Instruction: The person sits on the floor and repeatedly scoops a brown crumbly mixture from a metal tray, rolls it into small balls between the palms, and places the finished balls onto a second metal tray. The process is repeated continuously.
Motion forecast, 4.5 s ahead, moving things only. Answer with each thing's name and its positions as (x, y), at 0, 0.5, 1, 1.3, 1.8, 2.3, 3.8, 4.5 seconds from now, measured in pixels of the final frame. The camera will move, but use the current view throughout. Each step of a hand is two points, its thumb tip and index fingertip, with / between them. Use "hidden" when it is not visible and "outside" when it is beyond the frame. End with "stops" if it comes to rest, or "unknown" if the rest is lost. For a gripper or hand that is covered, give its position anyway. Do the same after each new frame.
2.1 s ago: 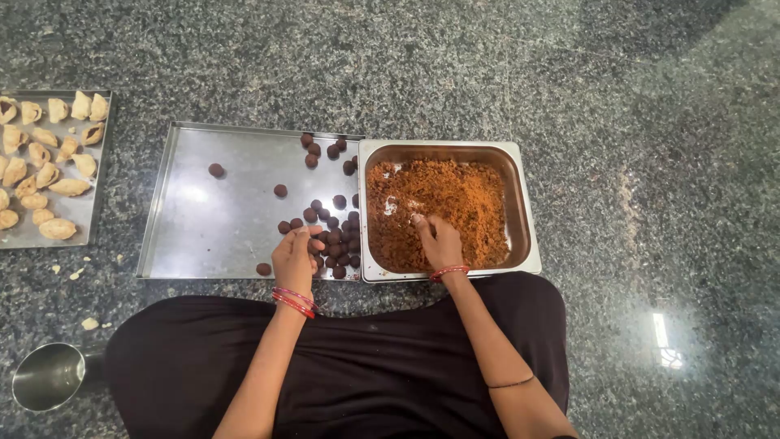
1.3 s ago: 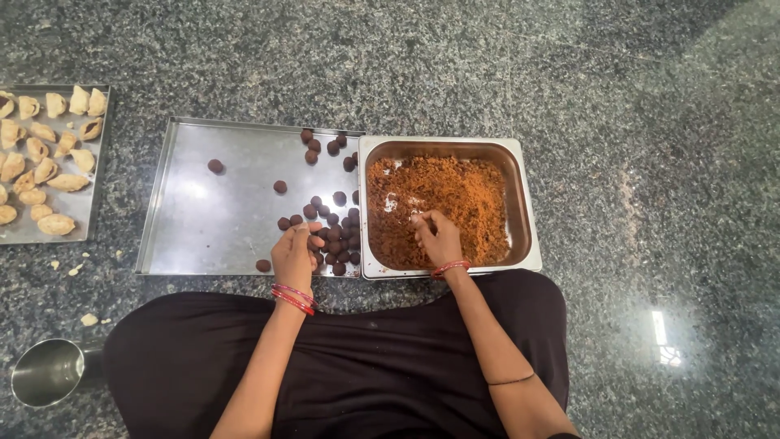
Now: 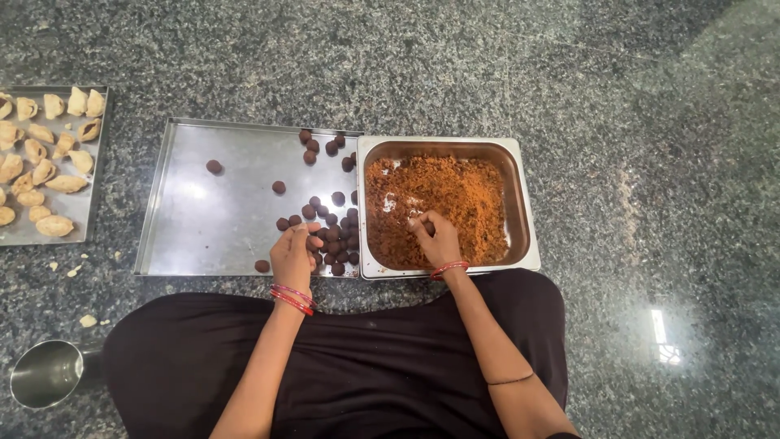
small ball of brown mixture: (428, 227) (433, 226) (433, 224) (435, 225) (433, 225) (433, 225) (401, 233) (438, 228)
right hand: (412, 221)/(418, 230) (416, 215)/(429, 235) (416, 213)/(424, 232) (421, 209)/(429, 235) (420, 210)/(425, 231) (417, 211)/(430, 234) (382, 233)/(395, 236) (424, 228)/(425, 215)

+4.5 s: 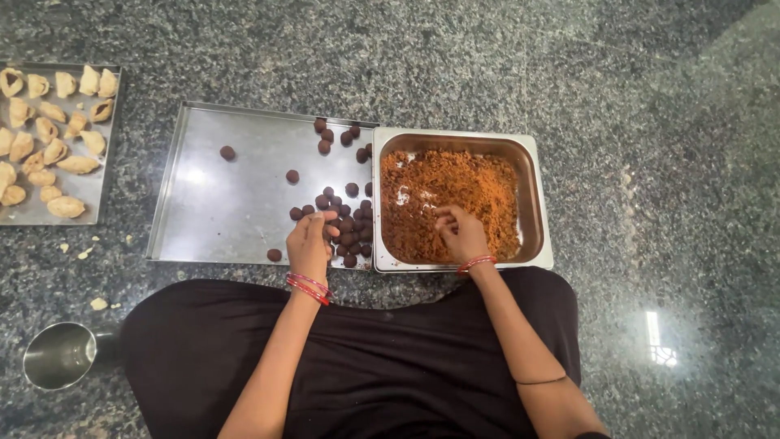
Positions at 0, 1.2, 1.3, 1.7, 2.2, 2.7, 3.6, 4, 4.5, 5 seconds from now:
right hand: (438, 226)/(439, 212) (437, 215)/(436, 214) (434, 223)/(433, 222) (426, 255)/(430, 223) (433, 243)/(430, 237) (435, 220)/(439, 209) (449, 201)/(449, 229) (445, 204)/(439, 211) (439, 212)/(432, 219) (450, 199)/(450, 234)

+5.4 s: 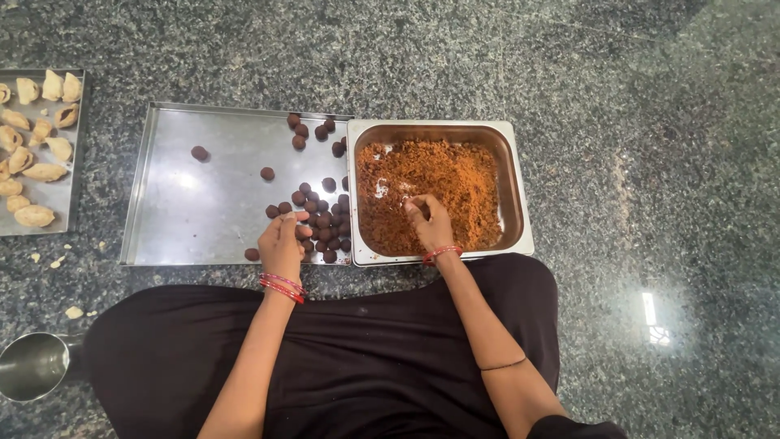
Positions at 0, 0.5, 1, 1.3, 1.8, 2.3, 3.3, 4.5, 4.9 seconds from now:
right hand: (407, 204)/(408, 204) (422, 196)/(406, 198) (406, 209)/(405, 211) (415, 194)/(423, 219) (408, 204)/(410, 207) (405, 209)/(405, 201) (407, 213)/(406, 209) (408, 213)/(405, 213) (402, 217)/(406, 206)

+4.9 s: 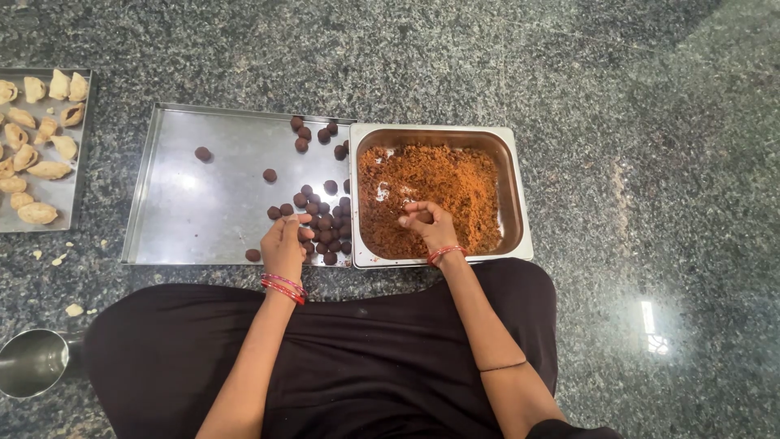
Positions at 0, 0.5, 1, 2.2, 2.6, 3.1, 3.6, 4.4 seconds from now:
right hand: (403, 220)/(407, 209) (409, 204)/(411, 227) (409, 206)/(408, 207) (422, 195)/(418, 216) (420, 194)/(415, 217) (401, 209)/(412, 220) (420, 194)/(426, 220) (417, 197)/(415, 217)

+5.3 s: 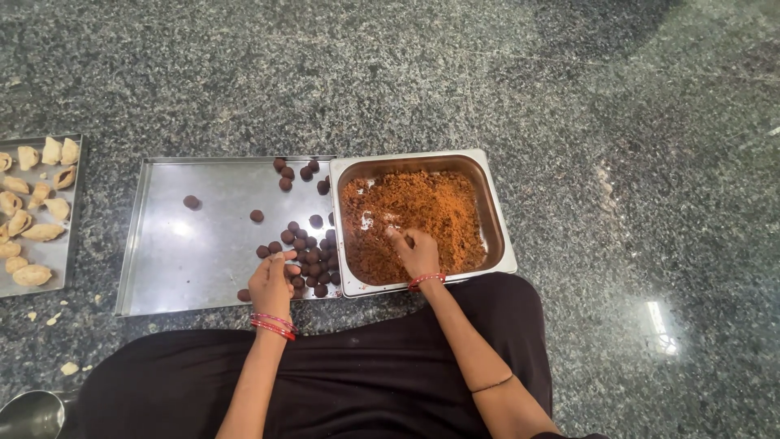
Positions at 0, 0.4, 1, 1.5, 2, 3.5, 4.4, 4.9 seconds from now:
right hand: (390, 231)/(405, 253) (400, 225)/(407, 247) (399, 223)/(409, 248) (386, 237)/(391, 242) (397, 225)/(408, 251) (393, 231)/(398, 254) (401, 223)/(410, 250) (392, 229)/(401, 251)

